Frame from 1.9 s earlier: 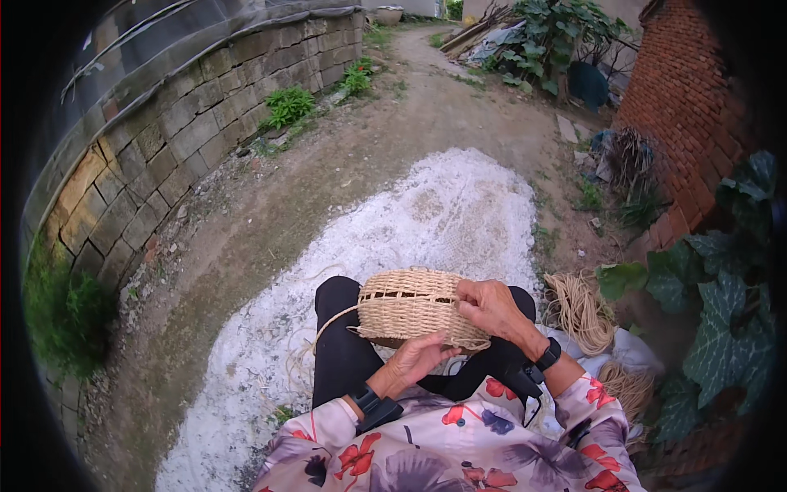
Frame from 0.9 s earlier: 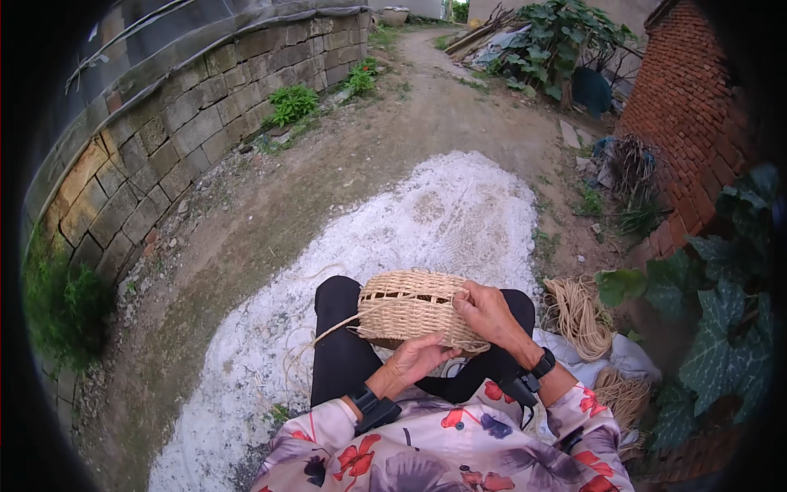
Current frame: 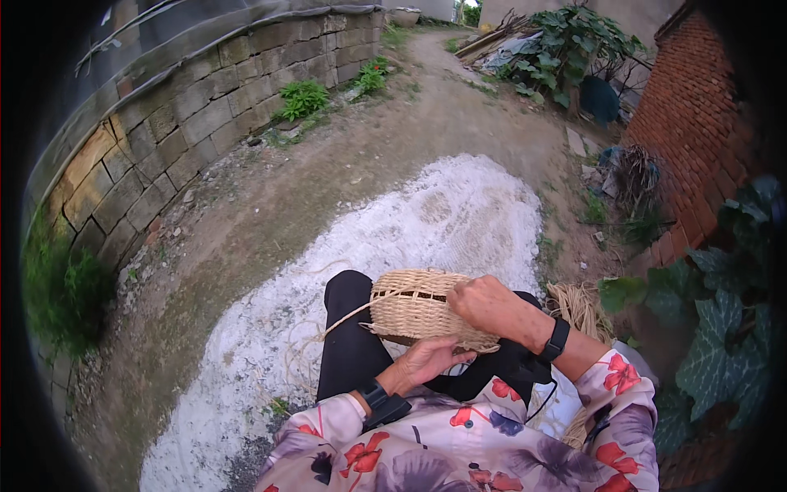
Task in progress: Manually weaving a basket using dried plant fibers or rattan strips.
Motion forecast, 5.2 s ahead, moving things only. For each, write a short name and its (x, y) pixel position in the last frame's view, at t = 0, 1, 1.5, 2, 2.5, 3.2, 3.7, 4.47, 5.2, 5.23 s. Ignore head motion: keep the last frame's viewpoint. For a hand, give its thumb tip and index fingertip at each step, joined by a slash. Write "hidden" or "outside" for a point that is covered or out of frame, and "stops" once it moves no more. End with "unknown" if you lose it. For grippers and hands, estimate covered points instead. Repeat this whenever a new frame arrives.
woven straw basket: (428, 306) (444, 307) (452, 308) (449, 307) (449, 310) (434, 310) (434, 310) (434, 321) stops
straw weaving strand: (347, 316) (407, 234) (532, 221) (455, 287) (408, 253) (437, 297) (439, 296) (442, 312) (469, 336) (469, 337)
left hand: (455, 338)/(468, 322) (453, 307)/(453, 303) (450, 303)/(451, 298) (439, 295)/(438, 277) (385, 252)/(379, 235) (420, 300)/(421, 293) (424, 299)/(427, 295) (431, 296)/(434, 286) (435, 319)/(436, 316) (435, 319)/(435, 315)
right hand: (463, 308)/(466, 300) (453, 238)/(456, 256) (549, 256)/(550, 263) (491, 303)/(490, 299) (443, 284)/(433, 254) (458, 298)/(455, 293) (452, 301)/(456, 298) (457, 322)/(453, 328) (460, 317)/(448, 320) (460, 317)/(448, 320)

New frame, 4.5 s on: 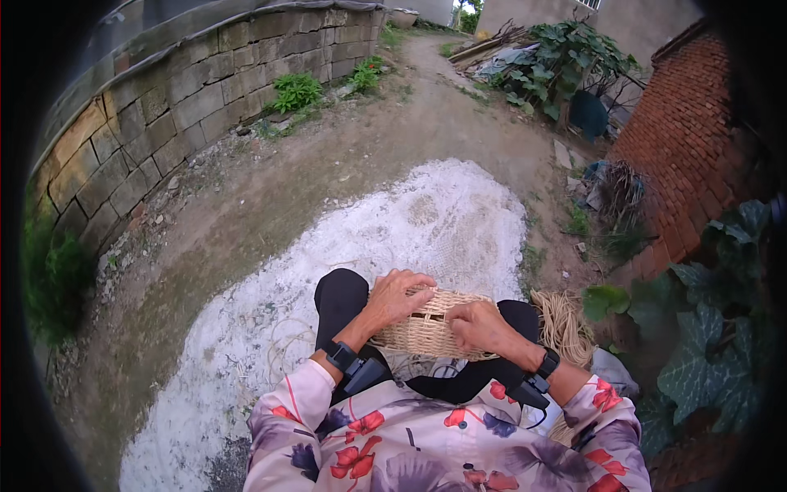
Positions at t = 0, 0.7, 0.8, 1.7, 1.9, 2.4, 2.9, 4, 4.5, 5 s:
woven straw basket: (430, 323) (436, 321) (436, 322) (445, 317) (445, 317) (428, 319) (434, 313) (442, 316) stops
straw weaving strand: (439, 315) (464, 339) (464, 340) (392, 304) (408, 293) (423, 312) (418, 312) (368, 307) (413, 307) (376, 316)
left hand: (428, 298)/(429, 288) (432, 321)/(433, 318) (432, 321)/(433, 318) (370, 303)/(366, 287) (405, 297)/(396, 278) (406, 316)/(407, 312) (407, 318)/(409, 314) (343, 306)/(342, 305) (393, 305)/(389, 306) (364, 301)/(366, 295)
right hand: (454, 325)/(450, 331) (456, 321)/(443, 323) (457, 320)/(443, 322) (472, 281)/(465, 271) (420, 318)/(409, 300) (441, 320)/(442, 318) (420, 324)/(420, 327) (521, 306)/(523, 283) (521, 312)/(520, 305) (564, 334)/(571, 320)

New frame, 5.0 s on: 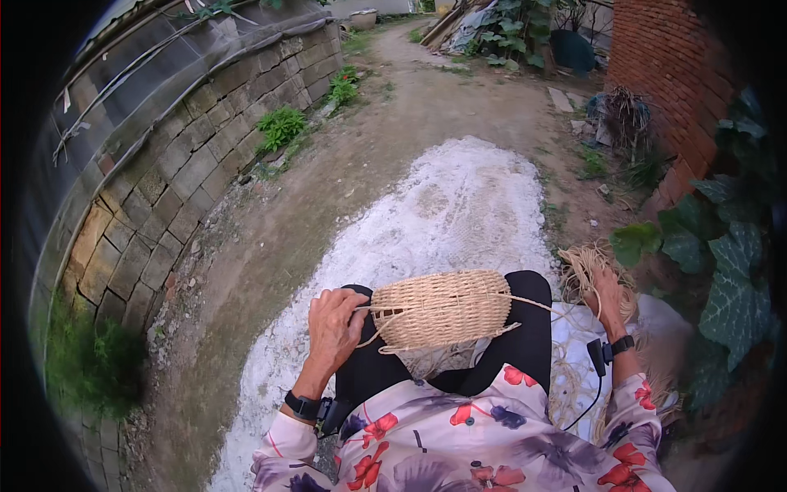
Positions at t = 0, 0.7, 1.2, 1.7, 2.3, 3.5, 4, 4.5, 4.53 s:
straw weaving strand: (381, 323) (365, 357) (338, 310) (392, 318) (318, 321) (365, 313) (399, 323) (461, 332) (463, 332)
left hand: (360, 314)/(359, 308) (303, 319)/(301, 312) (293, 318)/(291, 318) (370, 317)/(370, 313) (248, 336)/(244, 334) (382, 352)/(378, 338) (414, 350)/(414, 345) (450, 359)/(457, 348) (453, 359)/(460, 346)
right hand: (593, 293)/(597, 276) (548, 294)/(550, 272) (546, 295)/(546, 278) (544, 296)/(545, 279) (546, 295)/(549, 281) (507, 289)/(501, 284) (503, 326)/(507, 325) (466, 301)/(459, 296) (467, 294)/(458, 291)

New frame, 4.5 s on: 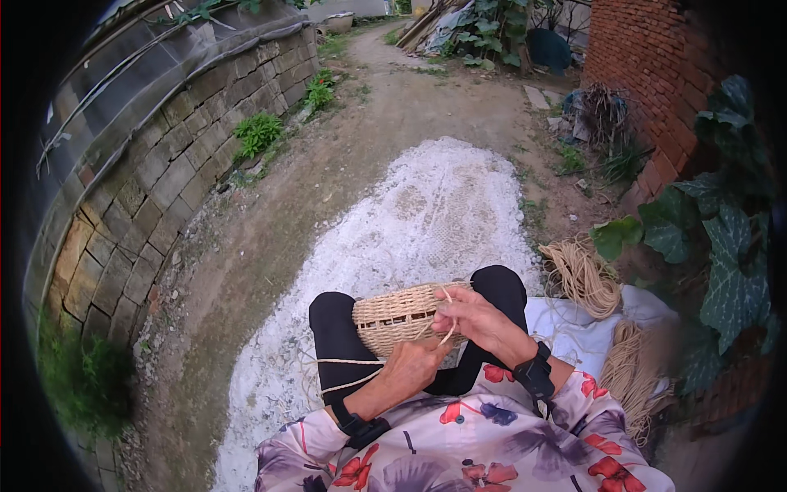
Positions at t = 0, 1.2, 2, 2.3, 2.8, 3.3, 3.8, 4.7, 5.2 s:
woven straw basket: (412, 317) (423, 317) (424, 315) (424, 315) (428, 329) (422, 324) (422, 319) (407, 327) (417, 321)
straw weaving strand: (448, 332) (453, 320) (460, 376) (458, 369) (405, 315) (423, 344) (417, 329) (385, 301) (401, 324)
left hand: (438, 359)/(445, 347) (431, 355)/(429, 345) (426, 326)/(428, 321) (429, 326)/(425, 320) (392, 315)/(388, 310) (400, 332)/(400, 326) (406, 329)/(407, 324) (355, 314)/(353, 312) (385, 330)/(386, 326)
right hand: (450, 294)/(440, 291) (467, 321)/(468, 319) (442, 325)/(437, 328) (442, 322)/(438, 323) (423, 318)/(413, 308) (438, 327)/(440, 326) (423, 328)/(428, 327) (424, 300)/(412, 289) (418, 325)/(416, 322)

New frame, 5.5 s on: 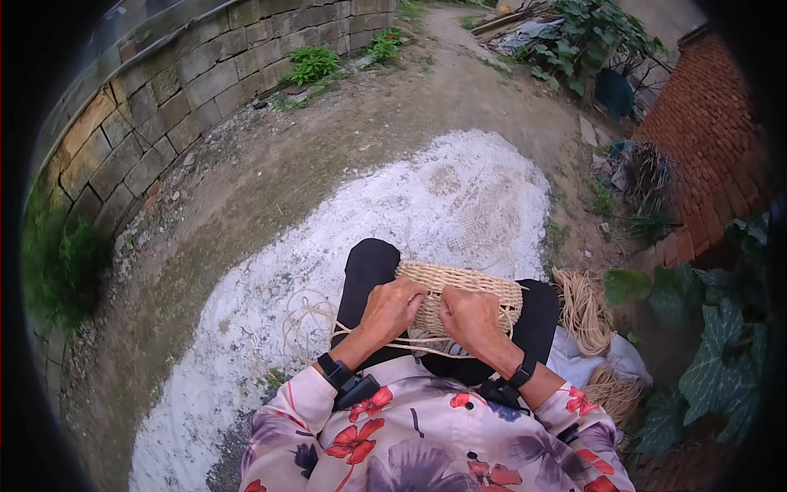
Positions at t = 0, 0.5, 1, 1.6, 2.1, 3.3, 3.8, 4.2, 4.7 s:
straw weaving strand: (433, 298) (436, 298) (439, 300) (451, 300) (300, 292) (354, 295) (460, 294) (296, 302) (365, 307)
left hand: (420, 296)/(422, 291) (427, 300)/(430, 294) (427, 299)/(432, 293) (441, 296)/(437, 293) (188, 280)/(182, 273) (187, 275)/(184, 274) (390, 298)/(379, 298) (173, 322)/(169, 324) (440, 303)/(447, 296)
right hand: (446, 304)/(450, 306) (445, 307)/(450, 306) (440, 310)/(433, 303) (457, 306)/(451, 302) (547, 306)/(543, 307) (633, 314)/(629, 319) (621, 306)/(620, 310) (564, 310)/(564, 307) (516, 307)/(512, 301)

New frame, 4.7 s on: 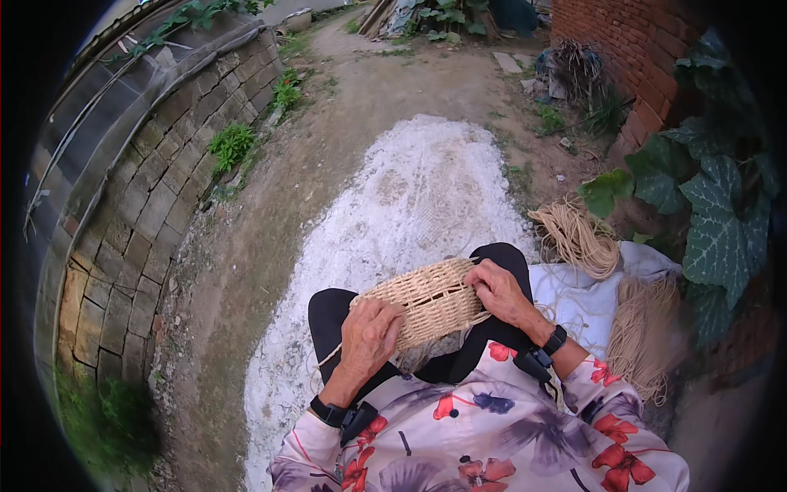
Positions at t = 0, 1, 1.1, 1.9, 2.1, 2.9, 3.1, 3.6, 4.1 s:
straw weaving strand: (328, 357) (365, 326) (363, 327) (389, 308) (372, 344) (411, 299) (419, 292) (410, 293) (447, 329)
left hand: (395, 322)/(397, 314) (357, 334)/(353, 332) (357, 335)/(353, 332) (395, 323)/(391, 299) (387, 334)/(394, 293) (393, 296)/(389, 290) (391, 298)/(391, 294) (399, 297)/(401, 291) (402, 295)/(405, 291)
right hand: (480, 285)/(473, 282) (457, 317)/(456, 310) (457, 320)/(455, 314) (476, 287)/(476, 274) (422, 313)/(407, 275) (424, 293)/(416, 295) (432, 287)/(427, 282) (423, 291)/(427, 287) (422, 296)/(420, 303)

